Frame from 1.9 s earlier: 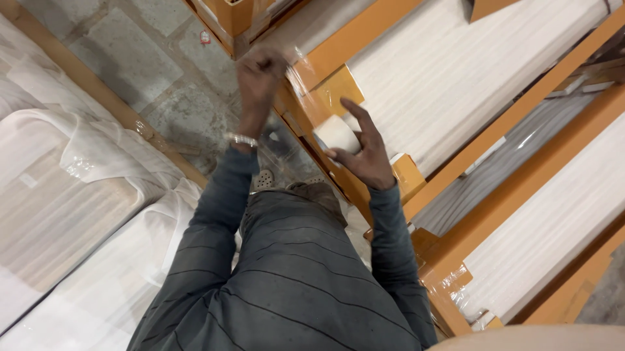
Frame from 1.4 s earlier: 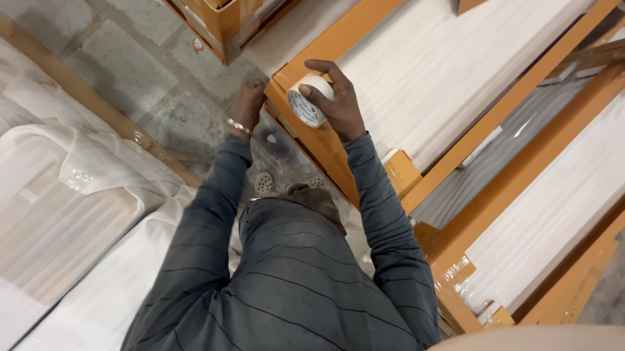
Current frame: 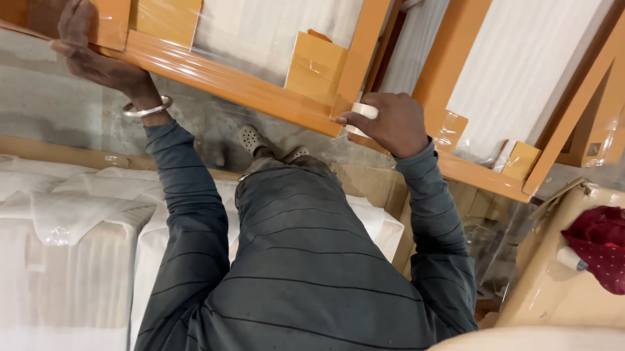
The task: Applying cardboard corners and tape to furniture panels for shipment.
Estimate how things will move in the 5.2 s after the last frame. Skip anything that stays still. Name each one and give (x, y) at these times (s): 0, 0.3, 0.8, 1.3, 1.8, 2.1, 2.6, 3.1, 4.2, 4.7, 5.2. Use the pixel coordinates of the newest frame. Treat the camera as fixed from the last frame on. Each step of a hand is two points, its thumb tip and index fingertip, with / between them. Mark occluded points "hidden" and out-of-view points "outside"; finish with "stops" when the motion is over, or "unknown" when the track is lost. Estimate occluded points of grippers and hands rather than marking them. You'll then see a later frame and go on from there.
roll of clear packing tape: (361, 119) (363, 121) (348, 122) (335, 105) (331, 93) (331, 92) (343, 91) (359, 85) (316, 141) (322, 145) (302, 119)
left hand: (64, 52)/(92, 10) (67, 49)/(89, 7) (43, 28)/outside (108, 10)/outside (245, 112)/(244, 116) (252, 96)/(249, 95) (315, 92)/(310, 77) (353, 94)/(352, 91) (319, 103)/(315, 94) (317, 94)/(328, 79) (304, 114)/(305, 97)
right hand: (339, 122)/(355, 107) (350, 109)/(363, 115) (373, 107)/(363, 121) (341, 84)/(352, 105) (341, 69)/(347, 91) (340, 70)/(345, 92) (355, 67)/(361, 88) (332, 93)/(339, 90) (318, 133)/(316, 129) (322, 135)/(321, 134) (302, 124)/(311, 95)

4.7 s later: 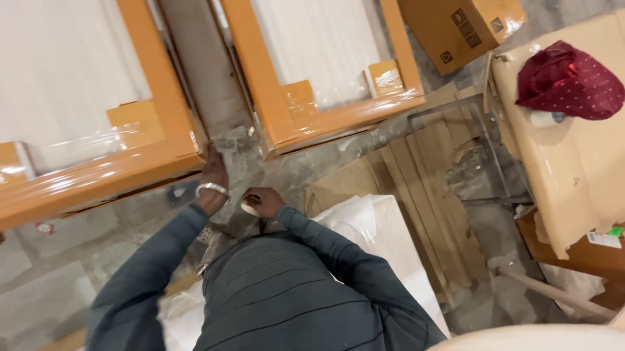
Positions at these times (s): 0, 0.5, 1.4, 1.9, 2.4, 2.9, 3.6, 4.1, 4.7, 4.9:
roll of clear packing tape: (251, 207) (194, 213) (8, 209) (9, 209) (190, 180) (235, 109) (158, 93) (114, 29) (134, 33) (124, 5)
left hand: (215, 173)/(216, 154) (192, 208)/(188, 192) outside outside outside outside (100, 128)/(71, 99) (141, 107)/(129, 97) (139, 84)/(83, 60) (128, 61)/(78, 33)
right hand: (244, 200)/(244, 198) (195, 217)/(183, 192) (30, 250)/(0, 244) (24, 251)/outside (198, 205)/(186, 207) (237, 131)/(230, 133) (169, 132)/(169, 122) (135, 68)/(137, 67) (165, 60)/(132, 47) (138, 39)/(96, 20)

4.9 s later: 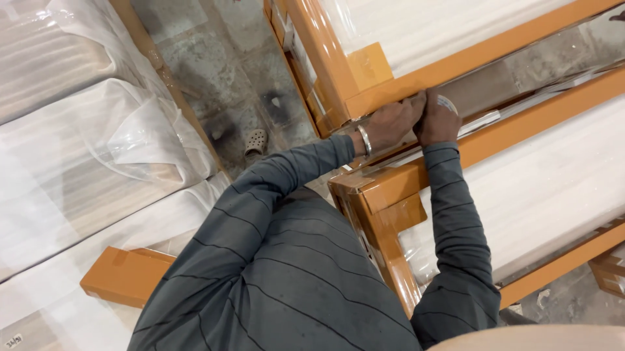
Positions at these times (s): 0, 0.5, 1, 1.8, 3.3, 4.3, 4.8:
roll of clear packing tape: (443, 109) (438, 113) (474, 177) (439, 168) outside outside outside
orange cardboard edge protector: hidden hidden hidden hidden outside (258, 44) (252, 65)
left hand: (404, 116)/(423, 84) (408, 106)/(415, 95) (360, 125)/(350, 113) (370, 127)/(384, 91) outside outside outside
right hand: (417, 116)/(429, 88) (415, 111)/(417, 111) (468, 174)/(472, 171) (444, 167)/(445, 166) outside (265, 120)/(286, 84) (253, 141)/(275, 108)

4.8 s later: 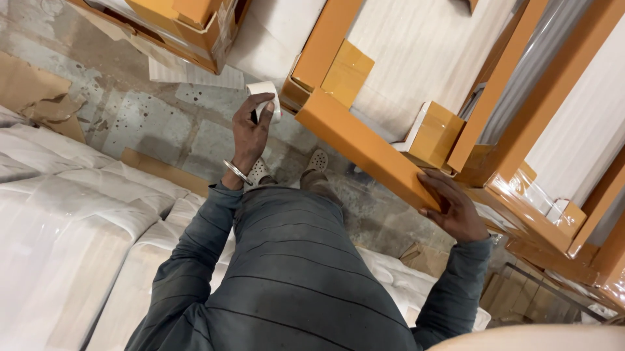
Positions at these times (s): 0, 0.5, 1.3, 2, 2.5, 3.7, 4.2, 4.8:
roll of clear packing tape: (265, 101) (262, 107) (265, 108) (261, 80) (262, 71) (272, 55) (269, 55) (259, 48)
orange cardboard edge protector: (371, 153) (374, 155) (355, 134) (339, 129) (339, 131) (345, 129) (352, 130) (341, 126)
left hand: (271, 104)/(272, 97) (268, 109)/(270, 102) (275, 113)/(272, 103) (296, 101)/(270, 77) (303, 107)/(279, 75) (307, 92)/(286, 62) (303, 89)/(290, 60) (295, 89)/(278, 68)
right hand: (418, 213)/(420, 175) (419, 214)/(421, 176) (403, 187)/(406, 152) (415, 165)/(422, 158) (510, 183)/(490, 189) (428, 183)/(437, 182) (427, 178)/(434, 176) (414, 179)/(430, 185)

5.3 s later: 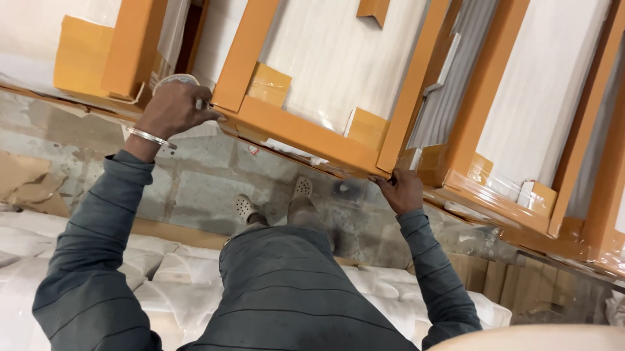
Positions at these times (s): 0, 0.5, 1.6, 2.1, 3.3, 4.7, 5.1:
roll of clear packing tape: (177, 88) (123, 103) (203, 147) (150, 132) (272, 156) (285, 173) (283, 159)
orange cardboard edge protector: (301, 137) (153, 123) stops
left hand: (220, 119)/(207, 102) (163, 114)/(146, 103) (74, 93)/(83, 88) (93, 102)/(82, 90) outside/(9, 67) (16, 82)/(30, 72) (250, 156)/(205, 111)
right hand: (371, 178)/(389, 182) (372, 177)/(384, 170) (196, 156)/(208, 147) (136, 130)/(152, 122) (256, 154)/(273, 150) (286, 156)/(298, 167) (287, 142)/(300, 154)

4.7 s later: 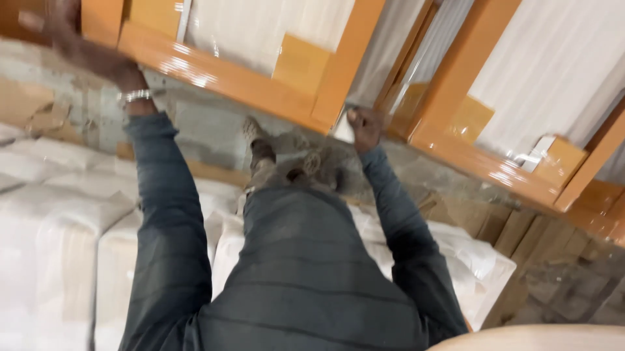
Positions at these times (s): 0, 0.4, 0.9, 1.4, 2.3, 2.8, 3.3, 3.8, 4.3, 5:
roll of clear packing tape: (345, 127) (344, 111) (350, 104) (345, 94) hidden hidden (362, 59) (348, 132) (356, 157) (398, 89)
left hand: (68, 12)/(78, 0) (314, 106)/(271, 50) (332, 106)/(351, 73) (318, 101)/(339, 78) (339, 105)/(337, 100) (338, 110)/(335, 105) (319, 119)/(326, 109) (348, 97)/(353, 84) (325, 92)/(332, 86) (176, 41)/(135, 5)
right hand: (349, 107)/(358, 120) (352, 91)/(362, 106) (361, 98)/(350, 98) (330, 95)/(339, 87) (326, 113)/(333, 95) (330, 115)/(334, 112) (357, 65)/(359, 51) (346, 129)/(349, 119) (354, 154)/(356, 148) (356, 115)/(398, 82)

